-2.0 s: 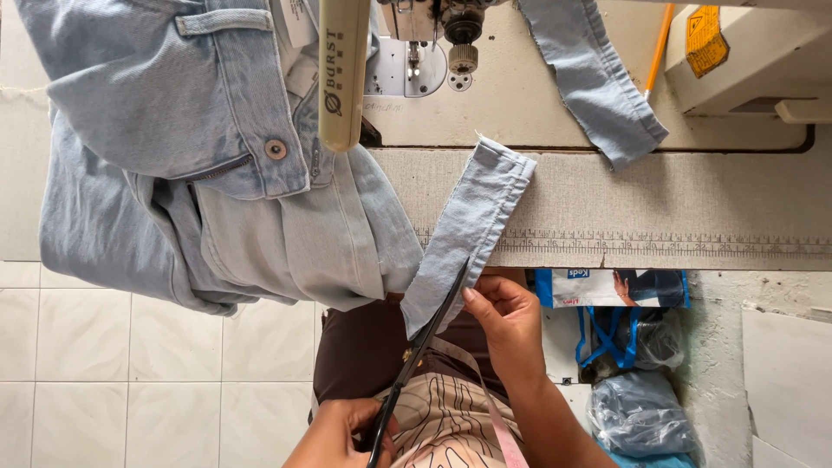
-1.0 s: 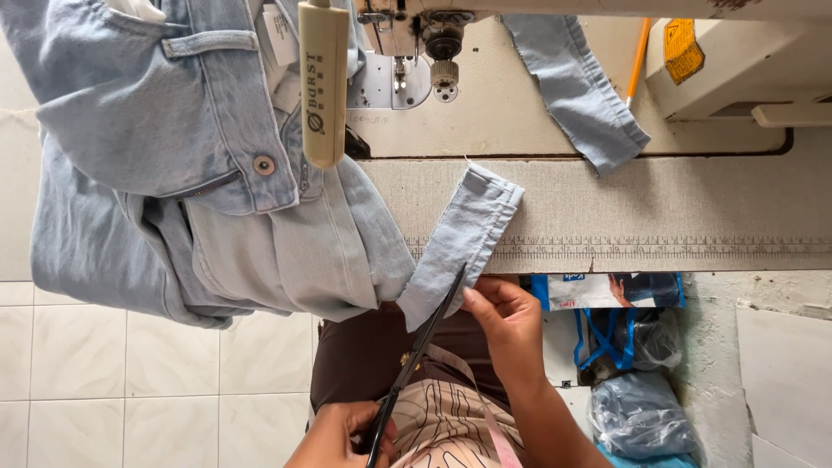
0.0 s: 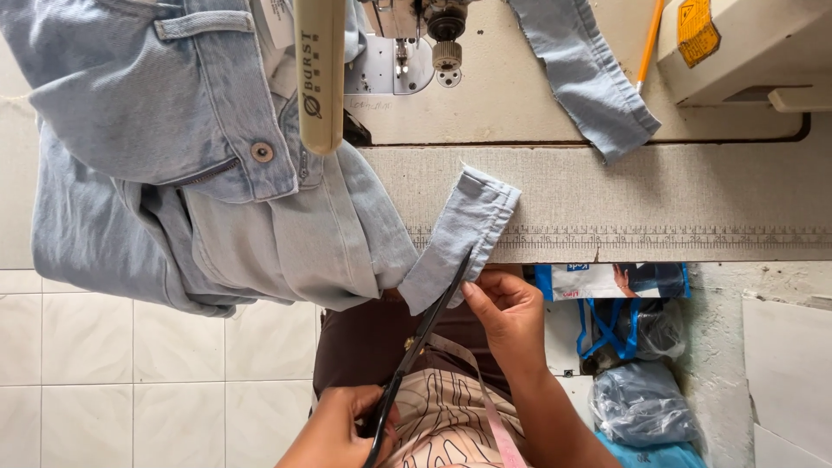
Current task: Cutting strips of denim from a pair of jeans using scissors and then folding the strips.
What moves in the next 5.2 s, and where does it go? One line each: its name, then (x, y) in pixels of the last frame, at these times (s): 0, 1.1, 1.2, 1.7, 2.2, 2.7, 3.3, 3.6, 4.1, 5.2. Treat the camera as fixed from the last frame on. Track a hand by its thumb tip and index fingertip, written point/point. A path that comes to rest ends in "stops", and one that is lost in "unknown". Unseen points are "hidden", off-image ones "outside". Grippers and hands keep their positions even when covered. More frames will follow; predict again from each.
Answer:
black tailor scissors: (415, 347) (415, 344) (414, 347) (426, 336) (429, 334) (425, 327) (432, 321) (441, 307) (451, 294) (480, 254)
narrow denim hem strip: (468, 247) (475, 249) (477, 251) (479, 253) (483, 252) (482, 245) (479, 248) (480, 250) (485, 243) (500, 227)
left hand: (384, 434)/(393, 435) (383, 430)/(392, 428) (383, 431)/(389, 428) (397, 429)/(409, 411) (407, 414)/(408, 413) (395, 403)/(416, 389) (411, 393)/(422, 388) (429, 389)/(442, 362) (424, 375)/(436, 364) (450, 346)/(473, 314)
right hand: (465, 287)/(463, 283) (481, 280)/(479, 258) (487, 274)/(487, 253) (488, 274)/(486, 259) (490, 272)/(490, 260) (506, 247)/(505, 229) (506, 257)/(507, 244) (502, 264)/(504, 249) (510, 246)/(509, 232) (519, 227)/(514, 219)

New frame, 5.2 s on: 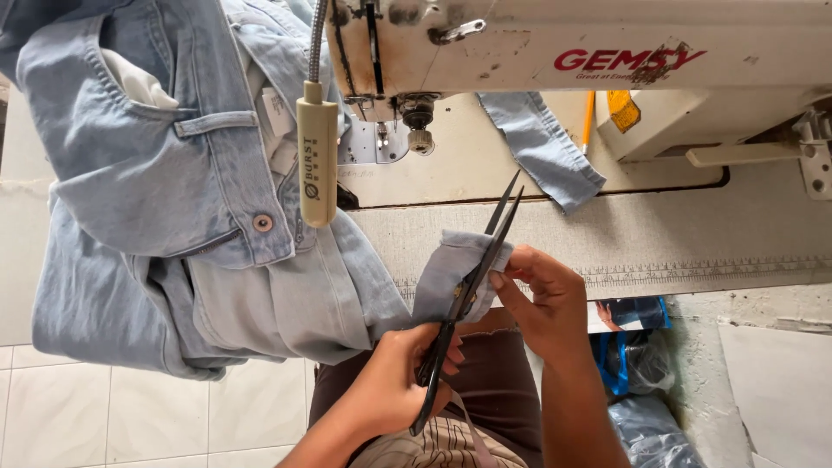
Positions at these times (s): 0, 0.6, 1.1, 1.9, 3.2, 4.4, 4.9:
black tailor scissors: (460, 302) (441, 283) (398, 184) (420, 173) stops
narrow denim hem strip: (476, 276) (453, 314) (522, 223) (470, 283) (458, 313) (468, 328) (461, 342)
flat light-blue denim offcut strip: hidden (429, 245) (483, 195) stops
left hand: (439, 390)/(459, 358) (416, 375)/(428, 363) (412, 271)/(369, 275) (428, 276)/(446, 285) (423, 329)/(430, 319) (441, 348)/(441, 333) (436, 358)/(432, 368)
right hand: (493, 275)/(488, 268) (446, 294)/(422, 269) (513, 181)/(517, 173) (499, 276)/(492, 261) (449, 330)/(448, 330) (443, 351)/(448, 354) (442, 354)/(453, 367)

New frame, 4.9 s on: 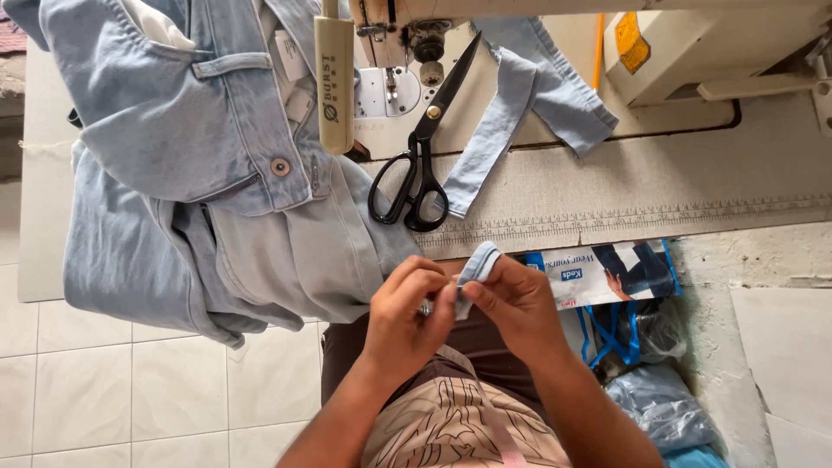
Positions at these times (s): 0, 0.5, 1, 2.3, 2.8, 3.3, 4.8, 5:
narrow denim hem strip: (476, 269) (486, 268) (485, 288) (478, 304) (482, 302) (480, 304) (536, 237) (527, 226)
left hand: (452, 282)/(448, 293) (455, 277)/(457, 277) (433, 310)/(429, 320) (460, 330)/(476, 301) (486, 320)/(496, 301) (461, 304)/(478, 288) (529, 237)/(511, 251) (503, 231)/(500, 239)
right hand: (457, 283)/(468, 296) (449, 301)/(458, 305) (517, 270)/(512, 235) (473, 329)/(482, 345) (473, 336)/(505, 350) (464, 330)/(485, 340) (556, 270)/(517, 274) (526, 247)/(516, 270)

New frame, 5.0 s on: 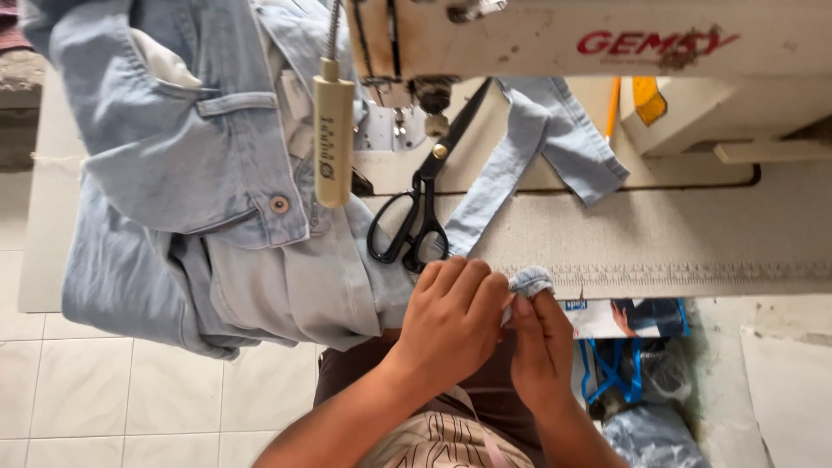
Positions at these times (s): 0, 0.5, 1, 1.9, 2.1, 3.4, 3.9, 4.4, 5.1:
black tailor scissors: (433, 161) (433, 161) (430, 155) (415, 310) (411, 324) (425, 325) (419, 318) (429, 325) (427, 325)
narrow denim hem strip: (526, 283) (508, 276) (525, 263) (519, 228) (519, 229) (515, 238) (517, 236) (520, 234) (523, 228)
left hand: (499, 292)/(497, 299) (477, 270)/(468, 268) (435, 242)/(412, 217) (372, 397)/(380, 371) (363, 409)/(375, 380) (390, 412)/(381, 396) (371, 398)/(371, 382) (399, 410)/(374, 392) (387, 409)/(382, 385)
right hand: (525, 303)/(513, 323) (516, 280)/(497, 279) (542, 253)/(530, 270) (525, 229)/(513, 230) (524, 234)/(513, 235) (509, 246)/(497, 252) (509, 244)/(513, 266) (508, 243)/(530, 271) (514, 245)/(534, 271)

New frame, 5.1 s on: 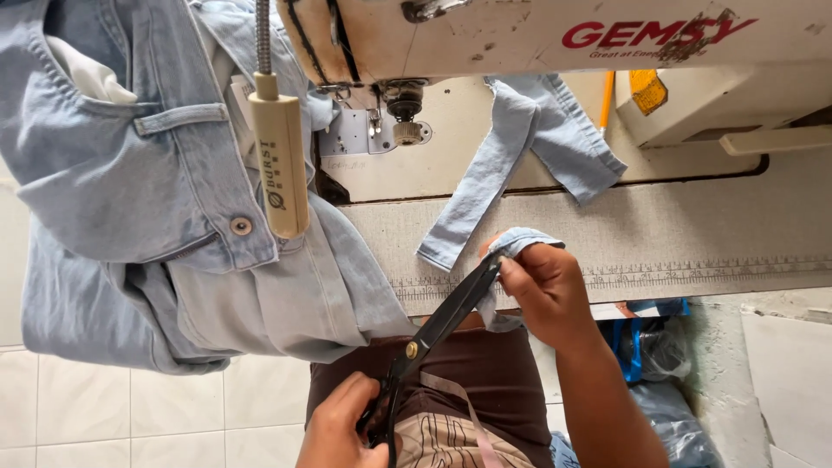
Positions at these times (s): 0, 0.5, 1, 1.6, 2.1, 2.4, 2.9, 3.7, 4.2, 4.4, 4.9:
black tailor scissors: (413, 351) (423, 356) (429, 344) (407, 377) (415, 161) (406, 158) (406, 158) (415, 149) (404, 299) (392, 362) (384, 371)
narrow denim hem strip: (512, 247) (513, 255) (519, 246) (511, 270) (489, 303) (477, 302) (415, 348) (520, 298) (515, 280) (520, 279) (499, 288)
left hand: (376, 440)/(370, 414) (404, 437)/(387, 425) (410, 435)/(392, 418) (380, 455)/(373, 447) (425, 183)/(410, 182) (445, 279)/(421, 260) (383, 347)/(377, 372) (422, 215)/(398, 197) (401, 407)/(378, 366) (324, 450)/(335, 416) (314, 461)/(331, 423)
right hand: (503, 266)/(525, 294) (502, 266)/(520, 291) (510, 263)/(523, 289) (522, 260)/(527, 281) (498, 301)/(511, 329) (480, 302)/(489, 335) (412, 366)/(434, 382) (532, 299)/(517, 316) (523, 287)/(505, 302) (518, 296)/(509, 311) (503, 303)/(478, 300)

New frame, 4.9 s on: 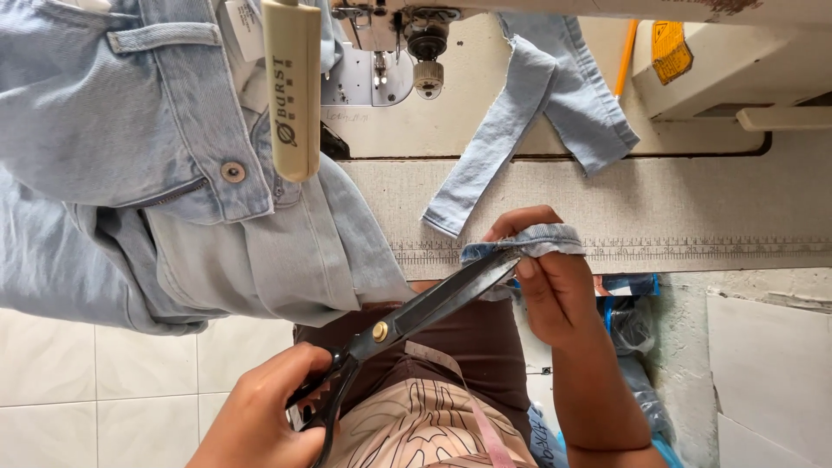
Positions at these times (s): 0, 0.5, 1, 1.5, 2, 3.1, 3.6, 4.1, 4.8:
black tailor scissors: (387, 330) (383, 339) (353, 330) (439, 113) stops
narrow denim hem strip: (520, 246) (512, 257) (522, 237) (504, 302) (441, 301) (428, 375) (391, 358) (421, 345) (420, 364)
left hand: (311, 419)/(328, 382) (307, 442)/(321, 392) (325, 416)/(307, 396) (476, 173)/(424, 176) (409, 287)/(423, 310) (420, 372)/(405, 371) (293, 361)/(265, 384) (421, 357)/(406, 358) (399, 358)/(397, 356)
right hand: (527, 260)/(494, 258) (512, 273)/(480, 266) (530, 248)/(498, 234) (495, 323)/(491, 338) (446, 345)/(442, 356) (455, 360)/(417, 365) (499, 340)/(461, 338) (465, 341)/(447, 325) (449, 354)/(434, 346)

